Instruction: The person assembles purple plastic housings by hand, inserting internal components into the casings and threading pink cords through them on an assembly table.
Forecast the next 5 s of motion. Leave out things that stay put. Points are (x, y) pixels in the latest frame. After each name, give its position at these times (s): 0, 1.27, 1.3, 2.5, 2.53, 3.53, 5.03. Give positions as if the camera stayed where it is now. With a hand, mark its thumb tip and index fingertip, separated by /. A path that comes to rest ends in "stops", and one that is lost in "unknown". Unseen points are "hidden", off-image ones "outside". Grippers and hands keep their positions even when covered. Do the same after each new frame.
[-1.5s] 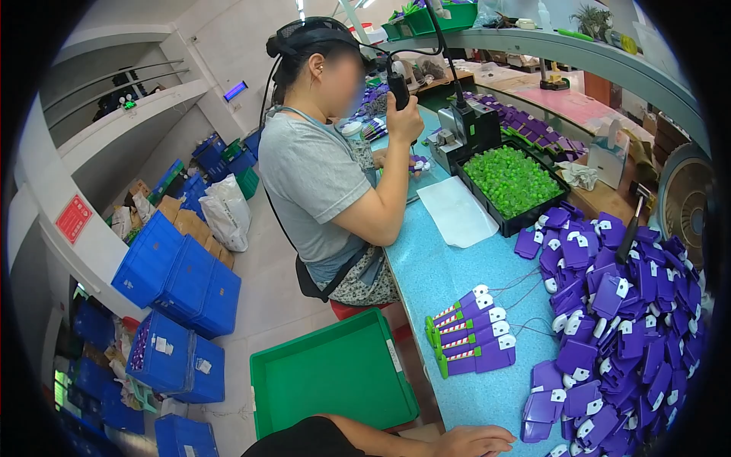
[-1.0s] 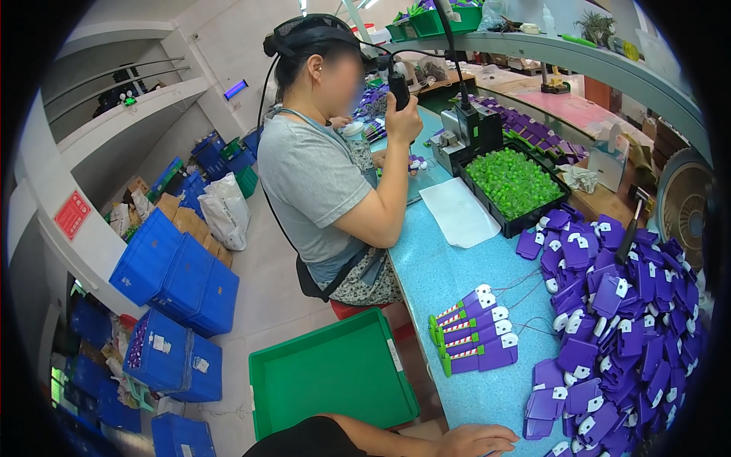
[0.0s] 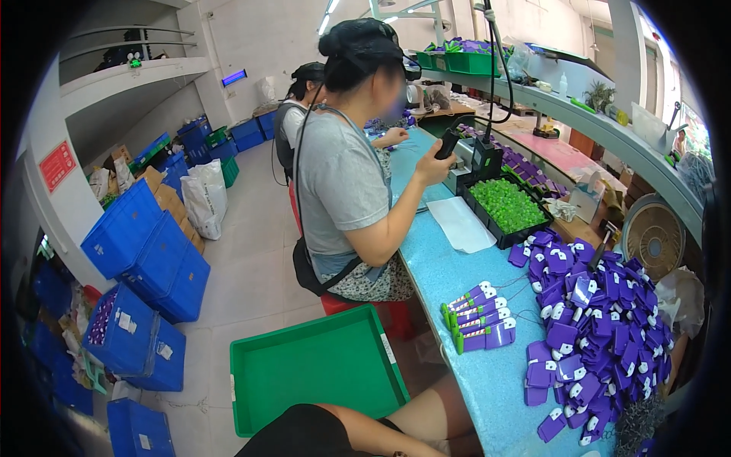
purple housing half with white corner: (552, 425) (500, 417) (499, 426) outside outside outside outside
purple housing cover half with white corner: hidden (511, 418) (510, 427) outside stops
left hand: outside (514, 424)/(528, 397) (511, 432)/(525, 405) outside/(522, 454) outside/(526, 452) outside outside
right hand: outside outside/(542, 445) outside/(543, 445) unknown

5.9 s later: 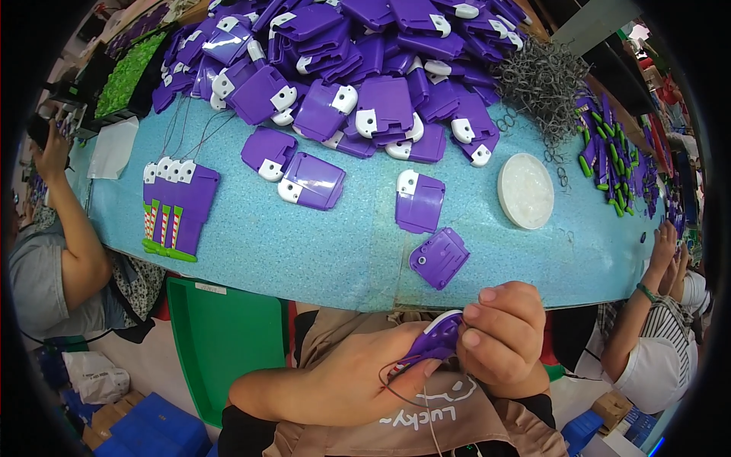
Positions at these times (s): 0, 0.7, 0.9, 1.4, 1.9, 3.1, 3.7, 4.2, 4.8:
purple housing half with white corner: (436, 338) (412, 322) (416, 303) (441, 316) (371, 293) (383, 297) (434, 297) (430, 329) (387, 268)
purple housing cover half with white corner: (440, 258) (440, 258) (440, 258) (440, 258) (440, 258) (440, 258) (440, 258) (440, 258) (451, 312)
purple and green striped insert with cord: (404, 364) (377, 358) (381, 344) (397, 344) (363, 347) (377, 347) (404, 329) (400, 344) (373, 310)
small metal torsion spring: hidden hidden hidden hidden hidden (583, 202) (468, 284) (438, 309) (376, 255)
left hand: (434, 372)/(443, 338) (402, 360)/(415, 336) (409, 340)/(417, 304) (417, 353)/(429, 310) (382, 319)/(385, 295) (398, 317)/(399, 293) (434, 328)/(438, 313) (430, 352)/(433, 332) (383, 312)/(391, 269)
right hand: (456, 340)/(466, 335) (463, 318)/(476, 293) (464, 368)/(499, 354) (423, 338)/(441, 269) (576, 200)/(574, 199) (581, 204)/(578, 205) (470, 298)/(480, 283) (447, 318)/(449, 290) (453, 313)/(461, 283)

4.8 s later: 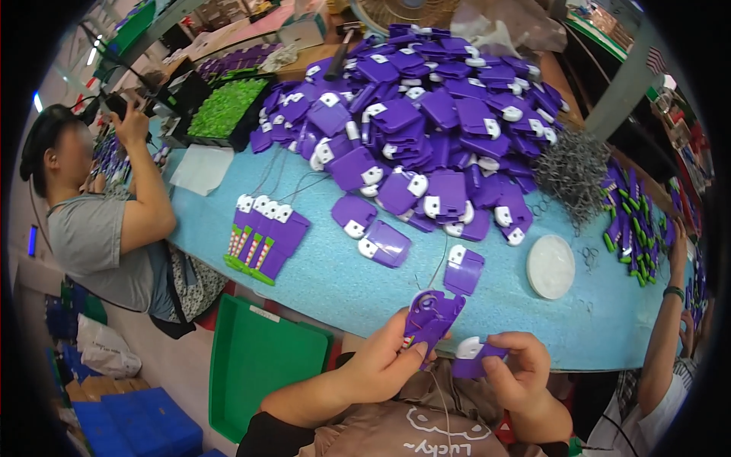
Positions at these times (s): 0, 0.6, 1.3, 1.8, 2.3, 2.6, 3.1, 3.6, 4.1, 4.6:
purple housing half with white corner: (433, 316) (442, 343) (416, 336) (419, 346) (299, 221) stops
purple housing cover half with white corner: (477, 356) (442, 346) (417, 340) (419, 346) (299, 221) stops
purple and green striped insert with cord: (416, 347) hidden hidden (421, 409) (276, 263) (275, 255) stops
purple housing half with white corner: (385, 244) (385, 244) (385, 244) (385, 244) (386, 258) (435, 318) (428, 346) (452, 363) (473, 311) (459, 405)
purple housing cover half with white corner: (385, 244) (385, 244) (385, 244) (385, 244) (386, 258) (437, 318) (462, 308) (461, 297) stops
purple and green striped insert with cord: hidden hidden hidden hidden hidden hidden (626, 237) (604, 284) (469, 360) (401, 436)
left hand: (424, 348)/(436, 316) (434, 364)/(439, 338) (409, 349)/(421, 324) (396, 336)/(427, 330) (298, 220)/(282, 198) (423, 364)/(421, 297) (436, 359)/(414, 289) (443, 352)/(460, 355) (469, 353)/(481, 318) (442, 429)/(459, 423)
right hand: (479, 358)/(488, 333) (441, 361)/(460, 345) (429, 366)/(438, 342) (411, 403)/(420, 313) (390, 302)/(393, 267) (444, 353)/(449, 326) (496, 316)/(512, 285) (594, 304)/(601, 285) (464, 393)/(461, 381) (446, 383)/(442, 359)

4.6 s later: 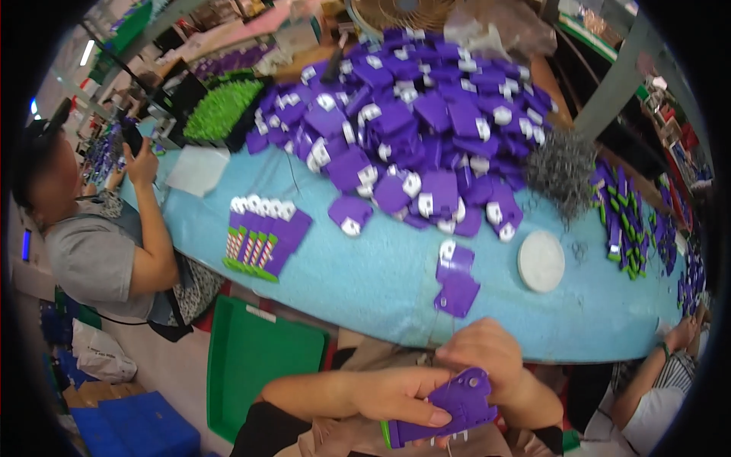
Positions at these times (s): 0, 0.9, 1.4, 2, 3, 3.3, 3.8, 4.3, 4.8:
purple housing half with white corner: (461, 399) (478, 358) (477, 359) (462, 337) (442, 326) (437, 331) (439, 331) (460, 334) (459, 340)
purple and green striped insert with cord: (408, 432) (452, 378) (450, 376) (437, 359) (446, 361) (444, 368) stops
small metal torsion spring: hidden hidden hidden hidden (588, 268) (584, 262) (589, 260) (544, 310) (468, 329)
left hand: (446, 423)/(462, 417) (466, 388)/(468, 374) (464, 392)/(473, 371) (452, 375)/(462, 348) (433, 349)/(438, 334) (432, 352)/(435, 337) (431, 355)/(436, 339) (448, 359)/(457, 343) (457, 366)/(457, 363)
right hand: (447, 378)/(442, 355) (493, 352)/(509, 348) (490, 351)/(504, 350) (463, 358)/(472, 346) (593, 281)/(597, 277) (592, 275)/(596, 274) (589, 265)/(591, 256) (542, 315)/(550, 309) (475, 339)/(483, 325)

